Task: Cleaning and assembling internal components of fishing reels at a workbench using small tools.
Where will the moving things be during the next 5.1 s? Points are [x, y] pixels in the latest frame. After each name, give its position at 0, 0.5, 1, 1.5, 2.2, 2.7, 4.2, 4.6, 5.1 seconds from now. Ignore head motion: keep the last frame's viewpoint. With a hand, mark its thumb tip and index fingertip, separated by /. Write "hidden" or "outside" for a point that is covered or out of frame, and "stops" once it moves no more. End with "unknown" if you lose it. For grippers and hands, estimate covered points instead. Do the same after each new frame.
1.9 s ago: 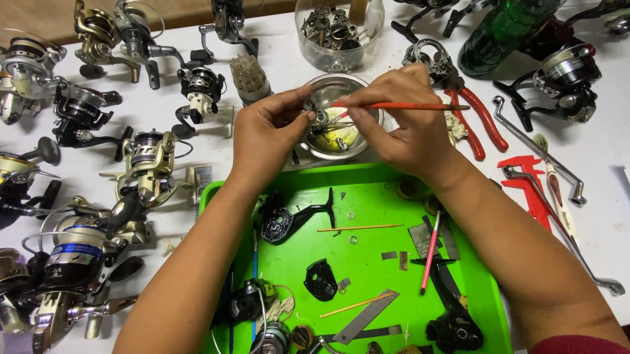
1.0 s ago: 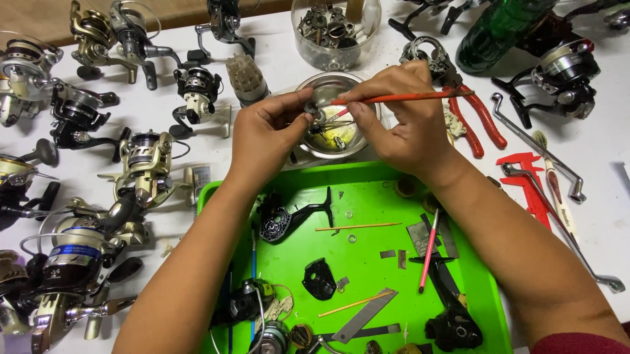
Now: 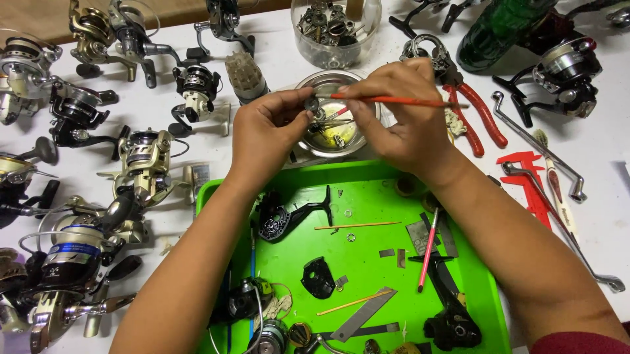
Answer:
red-orange paintbrush: [392, 99] [393, 96] [393, 97] [392, 99] [396, 96] [397, 94] [398, 98] [411, 78] [389, 64]
right hand: [349, 99]/[343, 94] [351, 99]/[345, 95] [351, 100]/[345, 97] [348, 101]/[344, 99] [349, 101]/[343, 99] [351, 99]/[343, 101] [353, 102]/[348, 103] [368, 83]/[362, 90] [353, 89]/[349, 84]

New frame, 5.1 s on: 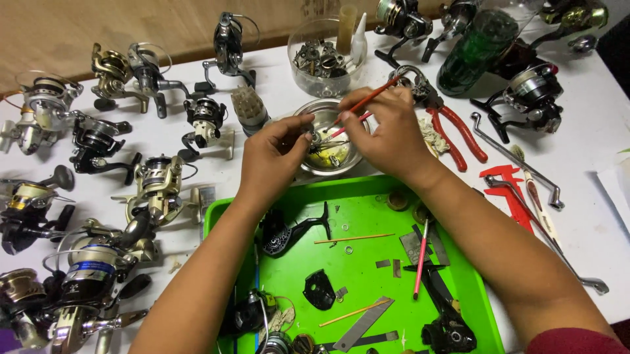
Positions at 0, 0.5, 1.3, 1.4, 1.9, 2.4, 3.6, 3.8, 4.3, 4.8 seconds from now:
red-orange paintbrush: [372, 95] [351, 65] [336, 106] [336, 108] [316, 110] stops
small metal ball bearing: [309, 129] [312, 129] [321, 115] [320, 117] [315, 114] [315, 114] [326, 127] [331, 127] stops
left hand: [308, 136]/[310, 118] [313, 136]/[315, 119] [318, 119]/[325, 102] [316, 121]/[322, 107] [318, 119]/[319, 97] [316, 121]/[314, 90] [321, 132]/[329, 117] [320, 132]/[328, 118] [323, 136]/[331, 124] [326, 135]/[332, 123]
right hand: [344, 116]/[340, 111] [345, 100]/[347, 102] [332, 124]/[349, 126] [331, 125]/[350, 126] [350, 109]/[353, 103] [362, 129]/[360, 106] [343, 129]/[333, 113] [342, 126]/[334, 117] [337, 136]/[340, 132] [341, 131]/[346, 131]

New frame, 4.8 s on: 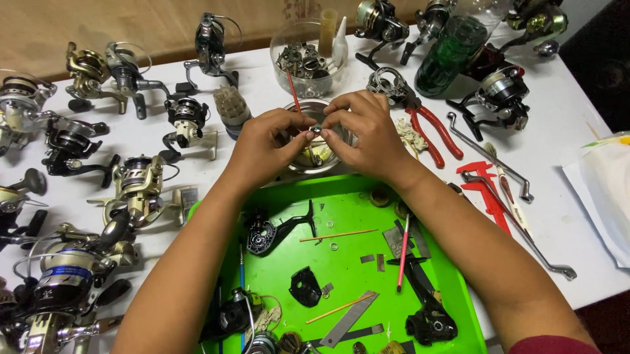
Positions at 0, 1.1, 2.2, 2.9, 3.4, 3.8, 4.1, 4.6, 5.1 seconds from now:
small metal ball bearing: [316, 130] [314, 131] [314, 133] [320, 132] [320, 131] [323, 132] [321, 132] [317, 130] [299, 117]
left hand: [308, 135]/[314, 123] [311, 134]/[314, 135] [313, 137]/[314, 137] [316, 138]/[317, 136] [313, 135]/[318, 125] [316, 139]/[318, 112] [315, 138]/[318, 135] [311, 135]/[313, 133] [298, 120]/[296, 127]
right hand: [322, 130]/[327, 130] [313, 139]/[320, 128] [317, 141]/[319, 129] [318, 135]/[323, 125] [320, 134]/[324, 124] [317, 135]/[327, 125] [315, 136]/[327, 126] [316, 138]/[320, 125] [330, 106]/[330, 91]

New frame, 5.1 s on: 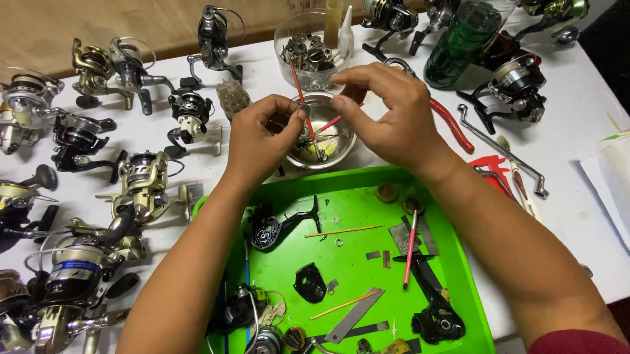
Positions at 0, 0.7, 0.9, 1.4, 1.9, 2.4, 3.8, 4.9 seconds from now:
crumpled off-white rag: [422, 130] [422, 130] [422, 130] [422, 128] [412, 119] [404, 107] [306, 125] [312, 128]
left hand: [302, 113]/[300, 121] [309, 122]/[301, 122] [311, 120]/[307, 112] [303, 119]/[307, 104] [306, 116]/[310, 104] [306, 115]/[305, 100] [302, 105]/[301, 96] [303, 107]/[303, 102]
right hand: [334, 98]/[333, 83] [454, 107]/[444, 96] [447, 117]/[442, 112] [412, 111]/[416, 114] [423, 103]/[408, 104] [398, 92]/[402, 98] [314, 107]/[306, 102] [315, 108]/[310, 94]

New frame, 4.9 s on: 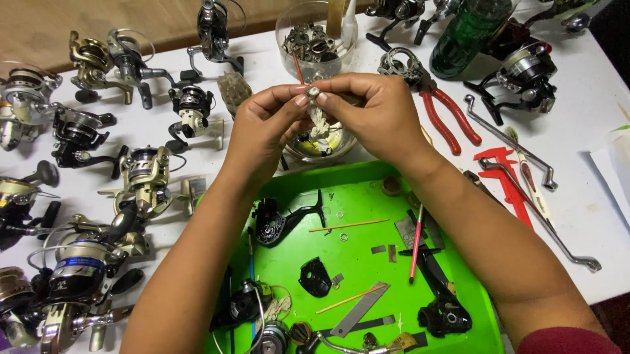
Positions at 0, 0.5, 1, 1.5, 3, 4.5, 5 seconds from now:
crumpled off-white rag: [319, 118] [321, 110] [326, 107] [323, 116] [330, 110] [328, 113] [320, 95]
left hand: [308, 97]/[308, 92] [304, 93]/[304, 85] [328, 108]/[328, 96] [313, 101]/[315, 91] [326, 106]/[325, 88] [321, 102]/[321, 95] [306, 94]/[309, 90]
right hand: [321, 97]/[316, 83] [330, 89]/[323, 76] [333, 93]/[326, 75] [328, 97]/[321, 83] [331, 92]/[330, 88] [330, 94]/[326, 88] [328, 103]/[332, 78]

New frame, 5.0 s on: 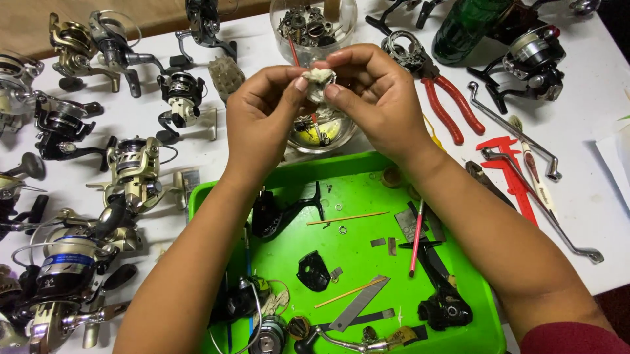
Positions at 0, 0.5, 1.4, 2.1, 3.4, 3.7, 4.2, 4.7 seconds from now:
small metal ball bearing: hidden hidden hidden hidden [321, 88] [309, 86] [284, 67] [282, 65]
crumpled off-white rag: [318, 84] [312, 82] [341, 69] [403, 95] hidden hidden [404, 93] [404, 93]
left hand: [303, 83]/[306, 78] [296, 78]/[302, 70] [311, 92]/[305, 56] [293, 79]/[298, 65] [314, 102]/[325, 79] [304, 92]/[304, 83] [286, 77]/[274, 62] [285, 78]/[271, 55]
right hand: [326, 92]/[331, 64] [328, 91]/[324, 71] [348, 69]/[357, 57] [415, 79]/[412, 79] [321, 96]/[319, 96] [324, 101]/[324, 87] [378, 205]/[375, 210] [372, 202]/[377, 198]

